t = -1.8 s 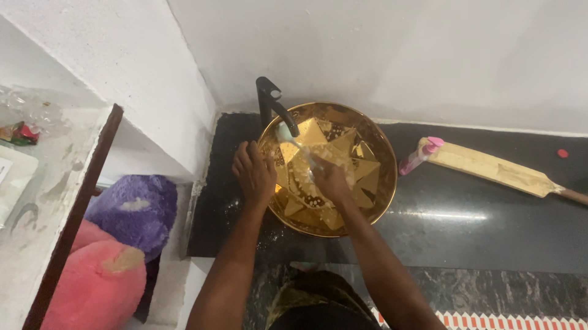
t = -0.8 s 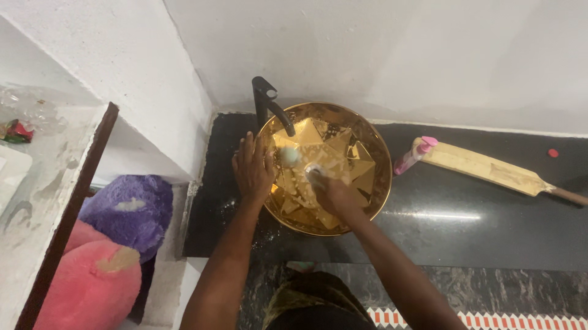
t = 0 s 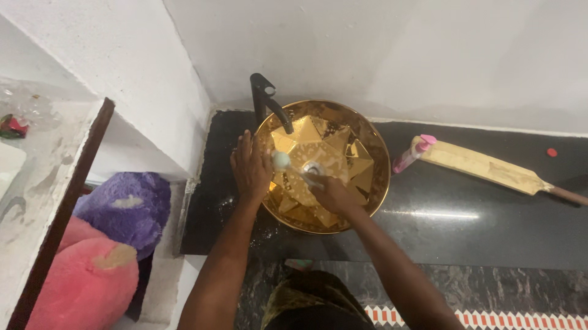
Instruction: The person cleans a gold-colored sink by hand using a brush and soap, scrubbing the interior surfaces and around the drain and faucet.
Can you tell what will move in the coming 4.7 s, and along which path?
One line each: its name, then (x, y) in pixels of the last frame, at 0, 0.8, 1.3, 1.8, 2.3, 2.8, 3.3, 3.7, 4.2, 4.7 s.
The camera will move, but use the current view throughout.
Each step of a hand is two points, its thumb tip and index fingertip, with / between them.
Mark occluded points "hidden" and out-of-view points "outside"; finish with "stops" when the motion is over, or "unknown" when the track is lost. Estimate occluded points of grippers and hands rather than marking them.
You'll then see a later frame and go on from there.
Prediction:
pale green scrub brush: (295, 171) (302, 177) (320, 136) (295, 180) (290, 147) (294, 143) (304, 134) (308, 129) (300, 138) (296, 138)
right hand: (314, 188)/(309, 174) (321, 192)/(318, 181) (326, 158)/(328, 138) (322, 191)/(316, 180) (303, 165)/(302, 151) (310, 166)/(311, 150) (313, 158)/(316, 143) (321, 158)/(324, 144) (314, 158)/(315, 142) (314, 162)/(314, 147)

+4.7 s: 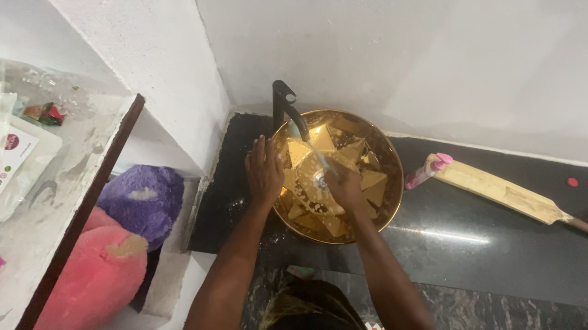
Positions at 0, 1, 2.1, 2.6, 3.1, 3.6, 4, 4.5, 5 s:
pale green scrub brush: (311, 148) (370, 142) (363, 161) (319, 172) (354, 180) (334, 144) (351, 145) (351, 148) (318, 130)
left hand: (278, 157)/(269, 139) (277, 157)/(268, 139) (287, 164)/(280, 147) (322, 185)/(319, 180) (346, 194)/(346, 180) (332, 170)/(327, 155) (345, 162)/(341, 146) (341, 164)/(343, 149) (308, 152)/(308, 138)
right hand: (327, 172)/(328, 158) (374, 165)/(379, 148) (368, 191)/(371, 177) (330, 223)/(331, 201) (384, 181)/(411, 170) (385, 185)/(411, 174) (387, 184)/(415, 177) (391, 181)/(407, 173) (385, 181)/(405, 174)

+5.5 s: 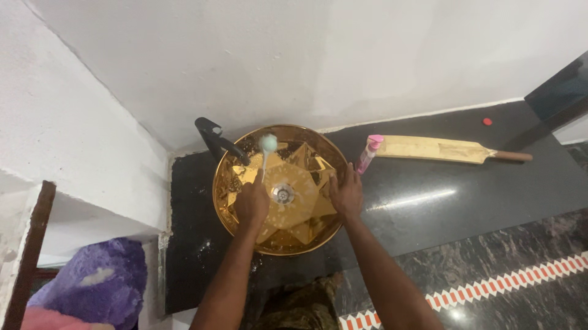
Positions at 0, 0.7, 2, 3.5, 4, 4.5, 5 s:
pale green scrub brush: (265, 160) (320, 177) (307, 164) (299, 187) (308, 190) (270, 214) (278, 204)
left hand: (262, 185)/(259, 167) (318, 190)/(315, 174) (306, 181)/(300, 166) (293, 215)/(292, 196) (269, 199)/(266, 198) (225, 187)/(212, 180) (227, 189)/(211, 179)
right hand: (332, 176)/(352, 162) (336, 171)/(355, 162) (339, 170)/(357, 163) (342, 172)/(359, 161) (317, 201)/(317, 190) (286, 221)/(288, 217) (291, 214)/(287, 211)

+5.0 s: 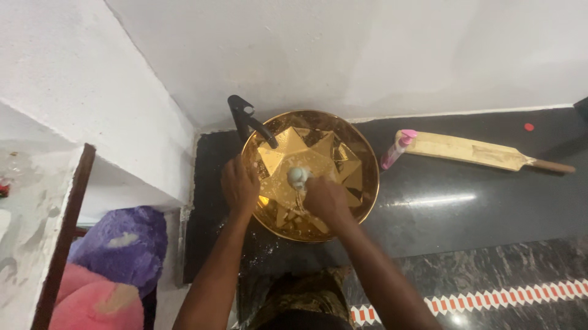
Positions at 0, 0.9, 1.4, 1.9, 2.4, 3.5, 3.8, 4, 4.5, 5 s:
pale green scrub brush: (302, 185) (298, 187) (289, 164) (282, 204) (278, 182) (302, 148) (285, 153) (295, 139) (288, 140) (271, 173)
left hand: (253, 166)/(239, 154) (251, 167)/(239, 157) (252, 167)/(237, 156) (243, 166)/(236, 156) (241, 165)/(233, 157) (241, 165)/(233, 159) (241, 165)/(232, 157) (241, 164)/(233, 158) (239, 164)/(228, 155) (235, 162)/(227, 155)
right hand: (315, 196)/(311, 192) (310, 200)/(305, 190) (300, 177)/(296, 170) (306, 217)/(300, 208) (302, 193)/(299, 186) (310, 171)/(312, 157) (303, 170)/(302, 157) (308, 161)/(309, 146) (303, 162)/(304, 152) (286, 192)/(286, 183)

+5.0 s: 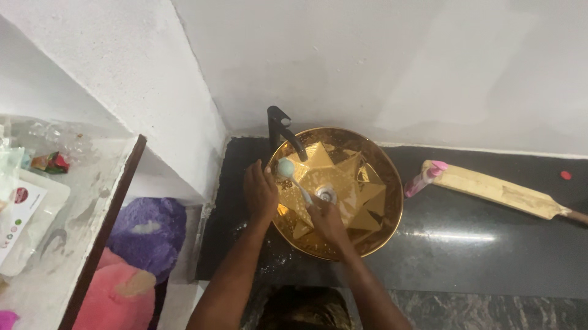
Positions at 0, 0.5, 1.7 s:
pale green scrub brush: (298, 184) (301, 176) (308, 209)
right hand: (310, 205)/(310, 196) (310, 199)/(310, 186) (329, 223)/(324, 212)

